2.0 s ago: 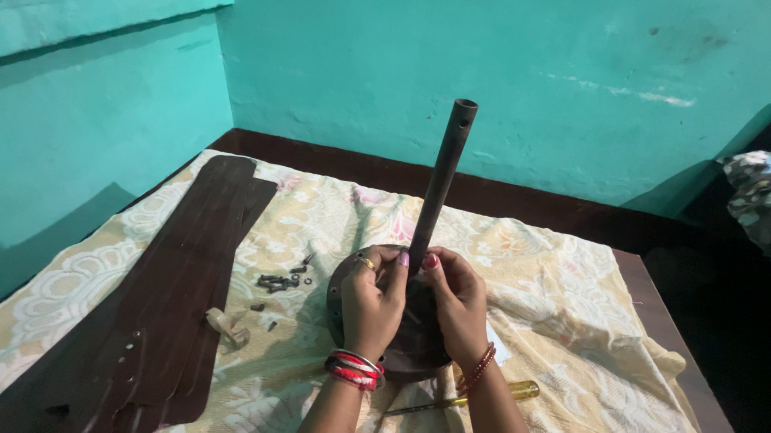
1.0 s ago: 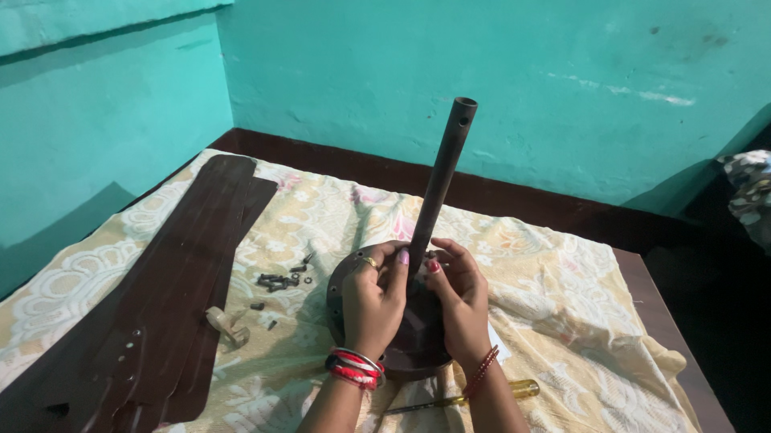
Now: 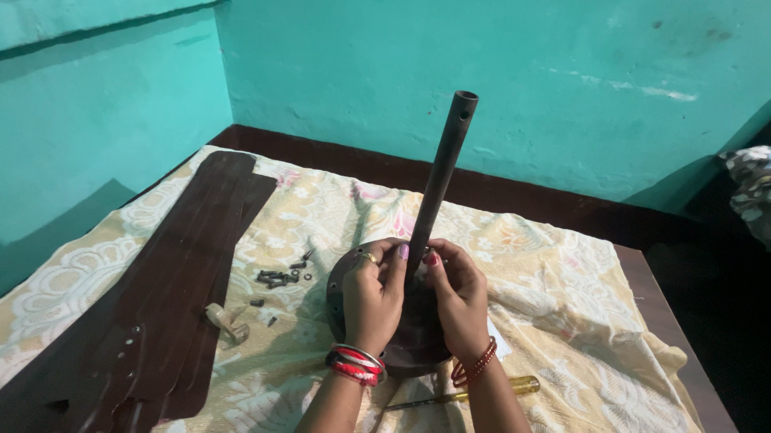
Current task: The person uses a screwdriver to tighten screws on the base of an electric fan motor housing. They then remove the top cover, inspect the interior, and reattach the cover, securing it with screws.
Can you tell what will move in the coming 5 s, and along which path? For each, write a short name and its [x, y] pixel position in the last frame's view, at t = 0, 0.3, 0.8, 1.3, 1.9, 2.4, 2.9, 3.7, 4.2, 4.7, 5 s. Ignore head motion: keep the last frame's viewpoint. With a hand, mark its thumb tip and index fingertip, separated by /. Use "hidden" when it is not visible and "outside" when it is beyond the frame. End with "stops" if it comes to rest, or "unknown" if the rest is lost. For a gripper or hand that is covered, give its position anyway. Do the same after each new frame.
long dark bolt: hidden hidden hidden hidden hidden hidden hidden hidden hidden [307, 249] [275, 294]
small dark nut: [428, 250] [428, 250] [427, 250] [426, 254] [428, 253] [427, 254] [428, 250] [428, 252] [428, 256] [395, 281] hidden
left hand: [404, 248]/[404, 247] [404, 247]/[406, 246] [402, 252]/[402, 251] [402, 251]/[403, 252] [402, 249]/[405, 248] [402, 248]/[403, 247] [404, 248]/[406, 245] [395, 245]/[394, 245] [376, 244]/[373, 242] [302, 246]/[301, 241] [264, 295]/[272, 289]
right hand: [430, 259]/[427, 244] [430, 254]/[422, 244] [431, 261]/[427, 244] [430, 262]/[427, 249] [432, 259]/[428, 240] [433, 264]/[434, 243] [434, 258]/[426, 244] [428, 262]/[426, 250] [428, 265]/[426, 255] [400, 288]/[396, 275] [372, 307]/[365, 289]

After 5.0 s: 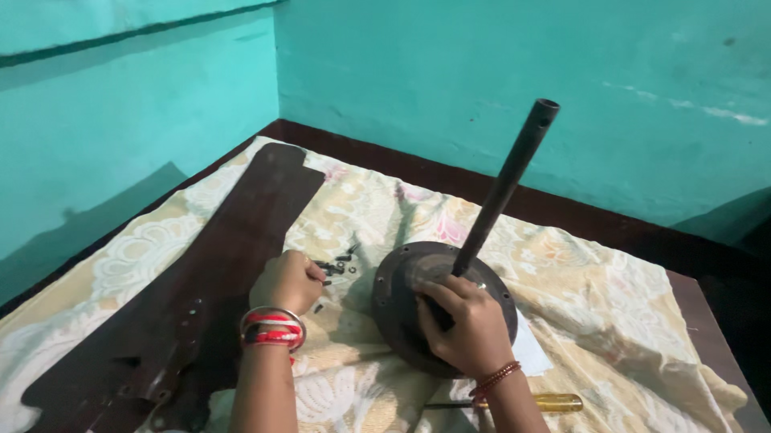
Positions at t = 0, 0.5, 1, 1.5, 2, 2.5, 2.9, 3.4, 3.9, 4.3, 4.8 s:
dark motor top cover with rod: [448, 289] [448, 289] [448, 289] [448, 287] [458, 288] [451, 283] [497, 291] [561, 328] [580, 330] [595, 334] [587, 313]
motor bottom housing with silver ring: hidden hidden hidden hidden hidden [410, 357] [427, 311] [433, 318] stops
left hand: [314, 282]/[321, 277] [300, 242]/[301, 237] [286, 230]/[289, 221] [384, 251]/[393, 246] [380, 264]/[401, 251] [375, 264]/[396, 251] [380, 254]/[400, 244] [381, 264]/[398, 254] stops
right hand: [424, 305]/[419, 286] [359, 296]/[354, 281] [320, 298]/[322, 279] [470, 262]/[496, 279] [503, 228]/[465, 258] [514, 236]/[468, 265] [659, 244]/[570, 259] [708, 347]/[638, 322] [686, 318]/[633, 312] [661, 305]/[622, 299] [722, 307]/[678, 299]

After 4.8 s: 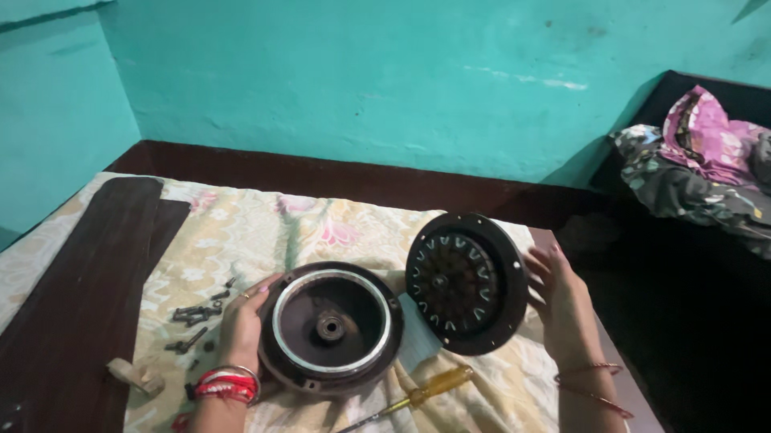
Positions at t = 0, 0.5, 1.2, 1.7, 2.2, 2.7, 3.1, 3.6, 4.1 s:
dark motor top cover with rod: [466, 284] [461, 284] [489, 298] [497, 300] [493, 303] [497, 299] [498, 301] [495, 299] [492, 297]
left hand: [265, 289]/[284, 276] [265, 288]/[276, 280] [474, 367]/[462, 301] [488, 340]/[527, 270] [541, 346]/[460, 260] [549, 328]/[448, 258] [507, 347]/[511, 257] [542, 339]/[455, 251] [549, 315]/[436, 260]
right hand: [557, 254]/[530, 253] [515, 255]/[504, 261] [573, 279]/[537, 264] [565, 273]/[532, 278] [551, 274]/[522, 283] [559, 271]/[529, 277] stops

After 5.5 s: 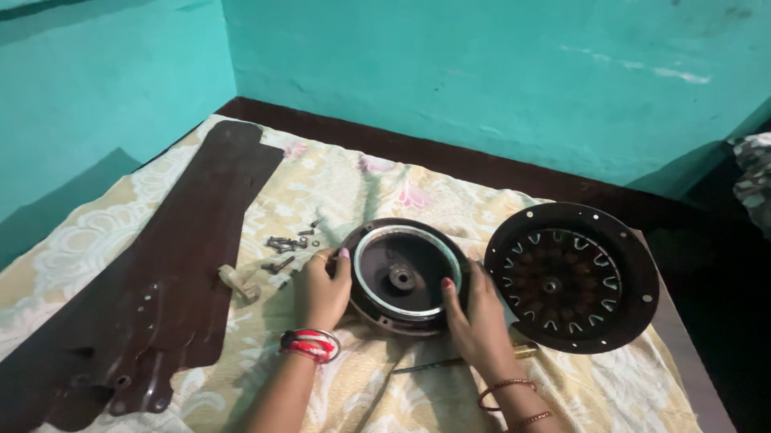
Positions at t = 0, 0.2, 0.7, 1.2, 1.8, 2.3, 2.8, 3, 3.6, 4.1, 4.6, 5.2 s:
motor bottom housing with silver ring: [402, 277] [403, 276] [402, 276] [420, 251] [415, 294] [378, 293] [427, 256] [418, 278] [400, 276] [403, 283] [402, 281] [408, 281]
left hand: [345, 251]/[340, 254] [347, 249]/[341, 262] [342, 252]/[338, 269] [350, 232]/[360, 226] [343, 251]/[360, 225] [305, 230]/[335, 216] [335, 239]/[374, 236] [319, 236]/[358, 234] [340, 254]/[348, 221] [335, 255]/[342, 245] [335, 255]/[343, 244] [439, 303]/[440, 271]
right hand: [446, 280]/[472, 256] [454, 279]/[477, 264] [461, 262]/[451, 267] [510, 253]/[492, 243] [561, 258]/[511, 290] [453, 248]/[419, 262] [539, 241]/[485, 240] [533, 264]/[479, 280] [492, 253]/[462, 243] [475, 268]/[465, 263] [470, 279]/[465, 271] [716, 266]/[726, 254]

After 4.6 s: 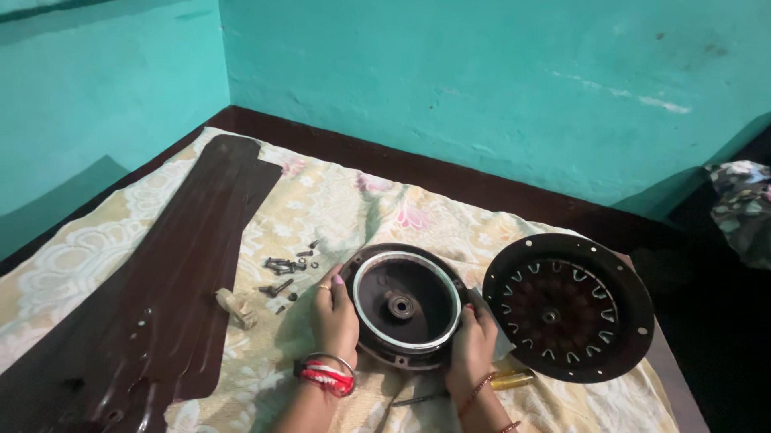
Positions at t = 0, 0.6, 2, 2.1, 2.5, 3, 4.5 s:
dark motor top cover with rod: [569, 308] [569, 308] [519, 317] [513, 313] [467, 284] [413, 276] [414, 292]
motor bottom housing with silver ring: [401, 306] [410, 310] [409, 303] [407, 302] [383, 312] [375, 354] hidden
left hand: [336, 278]/[344, 267] [441, 333]/[442, 300] [339, 267]/[347, 261] [337, 266]/[350, 260] [324, 270]/[346, 258] [315, 271]/[338, 256] [338, 265]/[353, 254]
right hand: [469, 306]/[463, 297] [709, 306]/[719, 294] [608, 251]/[577, 290] [604, 242]/[574, 284] [533, 214]/[519, 255] [435, 213]/[431, 255] [415, 253]/[418, 259]

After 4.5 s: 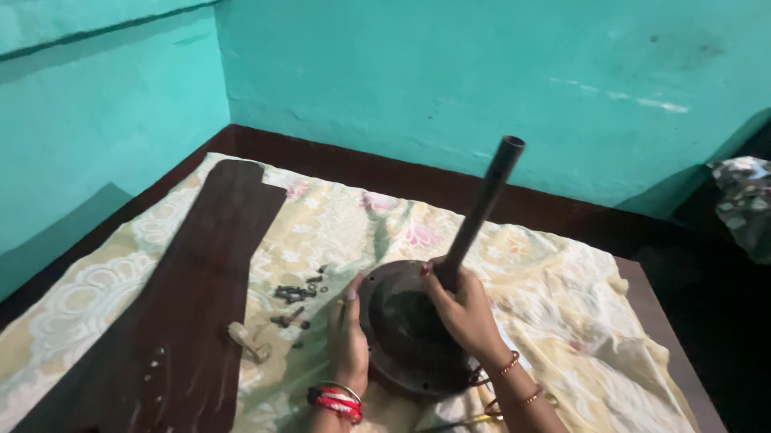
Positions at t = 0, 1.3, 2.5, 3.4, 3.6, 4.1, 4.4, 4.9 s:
dark motor top cover with rod: [428, 315] [435, 316] [454, 324] [442, 329] [451, 325] [450, 323] [443, 317] [442, 321]
yellow-handled screwdriver: [479, 417] [479, 417] [403, 301] [438, 332] [426, 315] [408, 312] [408, 300] [467, 303]
left hand: [348, 290]/[362, 277] [414, 403]/[365, 283] [448, 340]/[441, 306] [502, 348]/[508, 294] [483, 336]/[484, 288] [474, 288]/[469, 288] [469, 303]/[457, 328] [528, 309]/[509, 341]
right hand: [426, 276]/[429, 280] [436, 410]/[496, 306] [425, 432]/[507, 334] [423, 413]/[511, 330] [421, 411]/[512, 328] [423, 407]/[508, 327] [454, 400]/[455, 355] [459, 402]/[498, 329]

